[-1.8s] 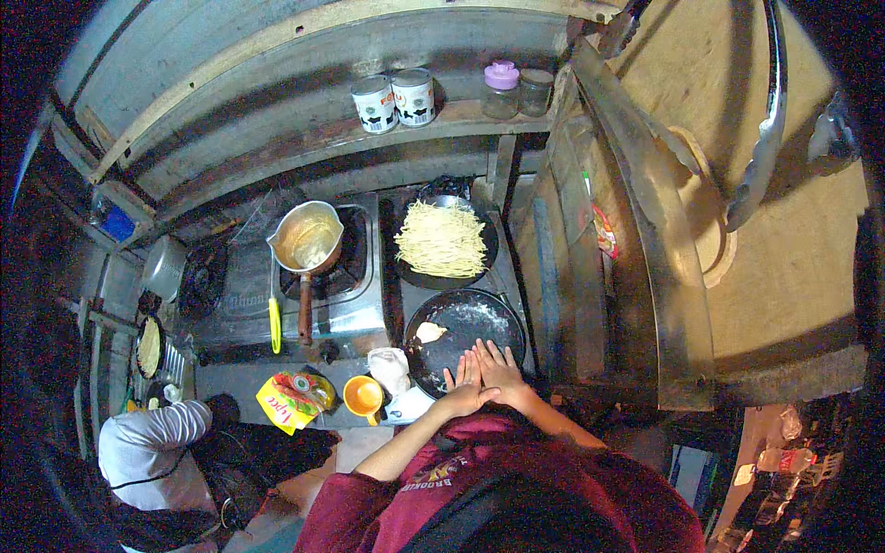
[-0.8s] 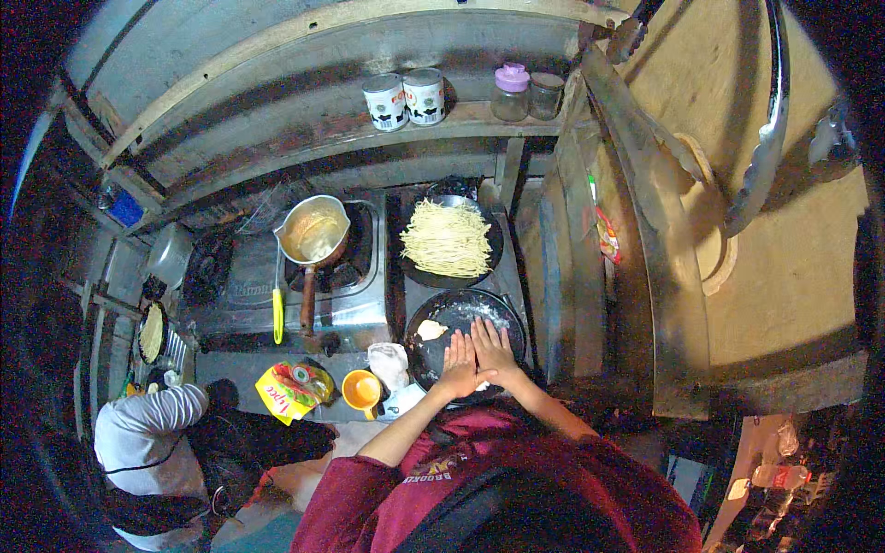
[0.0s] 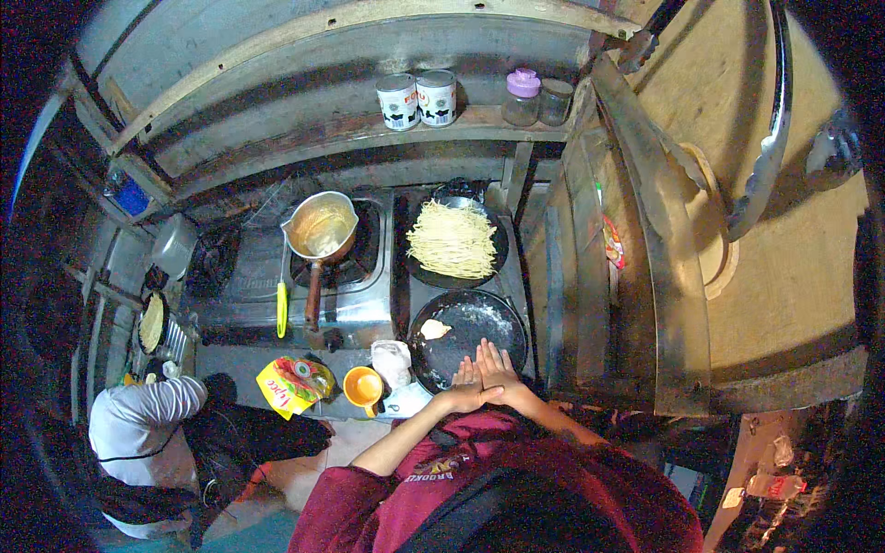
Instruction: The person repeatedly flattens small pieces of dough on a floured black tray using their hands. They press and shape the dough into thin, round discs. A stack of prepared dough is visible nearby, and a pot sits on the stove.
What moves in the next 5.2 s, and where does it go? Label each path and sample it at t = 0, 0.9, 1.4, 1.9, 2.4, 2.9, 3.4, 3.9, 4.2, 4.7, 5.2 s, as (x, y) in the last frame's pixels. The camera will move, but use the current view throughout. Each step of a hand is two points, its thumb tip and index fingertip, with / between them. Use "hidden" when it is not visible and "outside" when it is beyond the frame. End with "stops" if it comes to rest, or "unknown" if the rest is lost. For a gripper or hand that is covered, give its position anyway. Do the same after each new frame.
thin dough strand: hidden hidden hidden hidden hidden hidden (479, 354) (477, 349) (470, 350) stops
left hand: (501, 388)/(472, 360) (499, 376)/(470, 340) (499, 382)/(479, 347) (497, 377)/(471, 337) (497, 381)/(474, 333) (501, 382)/(475, 340) (491, 383)/(462, 339) (472, 364)/(461, 343) (452, 352)/(447, 347) (442, 358)/(441, 350) (490, 368)/(471, 334)
right hand: (477, 374)/(480, 346) (474, 359)/(480, 328) (478, 368)/(481, 335) (481, 362)/(487, 330) (476, 355)/(481, 321) (481, 361)/(487, 329) (479, 372)/(493, 331) (485, 362)/(490, 338) (489, 352)/(488, 346) (477, 371)/(475, 346) (473, 370)/(476, 335)

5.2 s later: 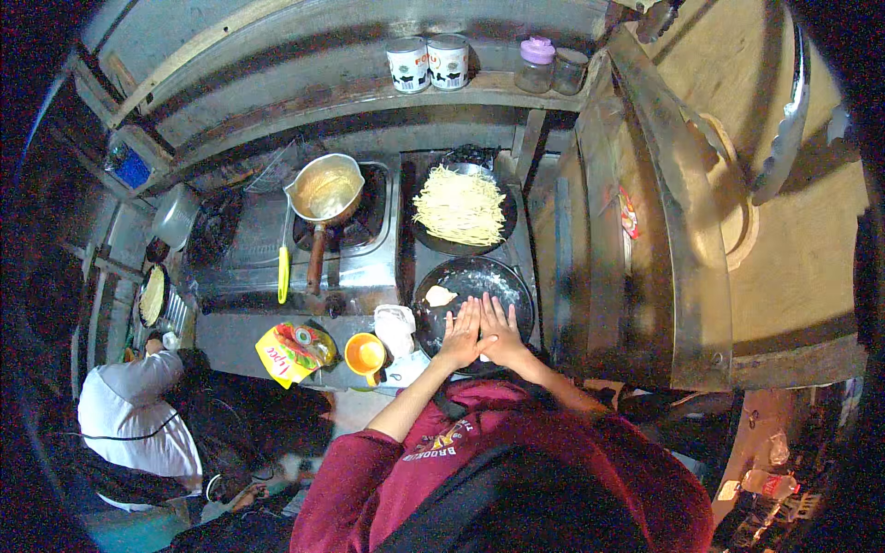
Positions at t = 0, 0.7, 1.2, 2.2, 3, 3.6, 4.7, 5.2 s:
left hand: (495, 339)/(476, 303) (489, 352)/(463, 309) (486, 331)/(474, 301) (476, 359)/(463, 318) (481, 360)/(462, 318) (480, 354)/(451, 311) (481, 357)/(453, 312) unknown
right hand: (477, 340)/(482, 305) (480, 359)/(497, 309) (473, 341)/(483, 299) (477, 363)/(500, 312) (472, 367)/(480, 319) (475, 351)/(496, 301) (467, 352)/(465, 310) (468, 346)/(473, 299)

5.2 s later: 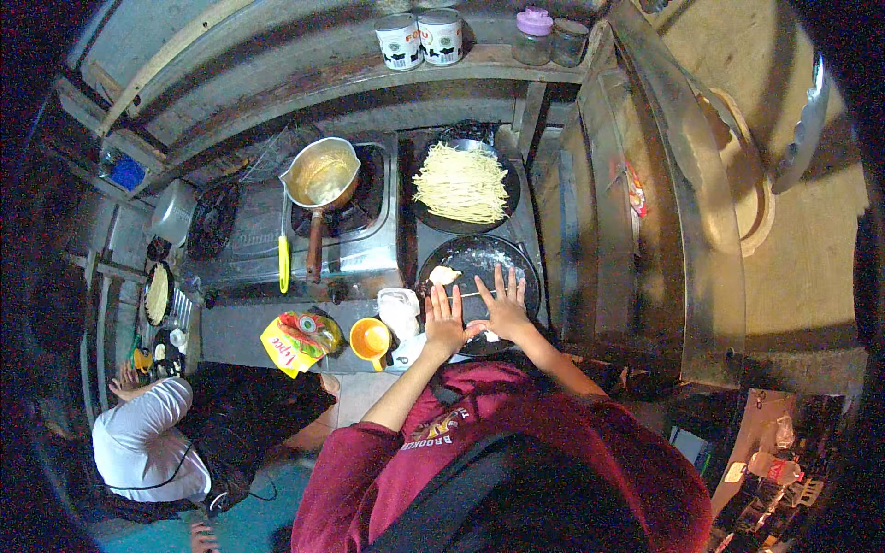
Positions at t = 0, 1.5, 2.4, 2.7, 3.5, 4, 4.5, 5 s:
thin dough strand: (472, 294) (478, 307) (469, 244) (465, 193) hidden hidden hidden hidden
small dough piece: hidden hidden hidden hidden hidden (474, 300) (489, 313) hidden
right hand: (475, 326)/(478, 279) (497, 336)/(516, 290) (506, 238)/(505, 232) (500, 192)/(496, 189) (460, 278)/(462, 275) (473, 298)/(474, 299) (491, 321)/(490, 311) (479, 297)/(483, 266)

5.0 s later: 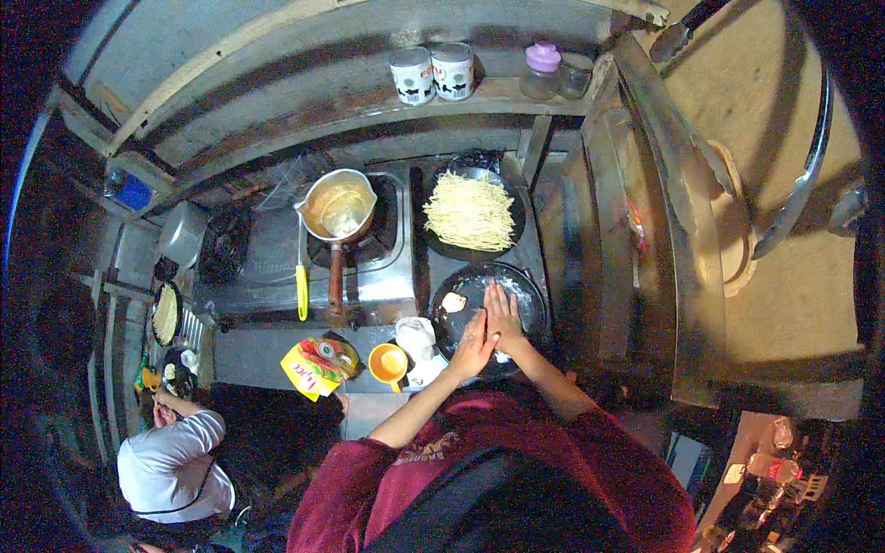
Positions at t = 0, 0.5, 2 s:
left hand: (497, 335)/(481, 309) (521, 339)/(493, 305) (495, 330)/(493, 317)
right hand: (486, 318)/(490, 288) (489, 329)/(491, 300) (501, 323)/(502, 318)

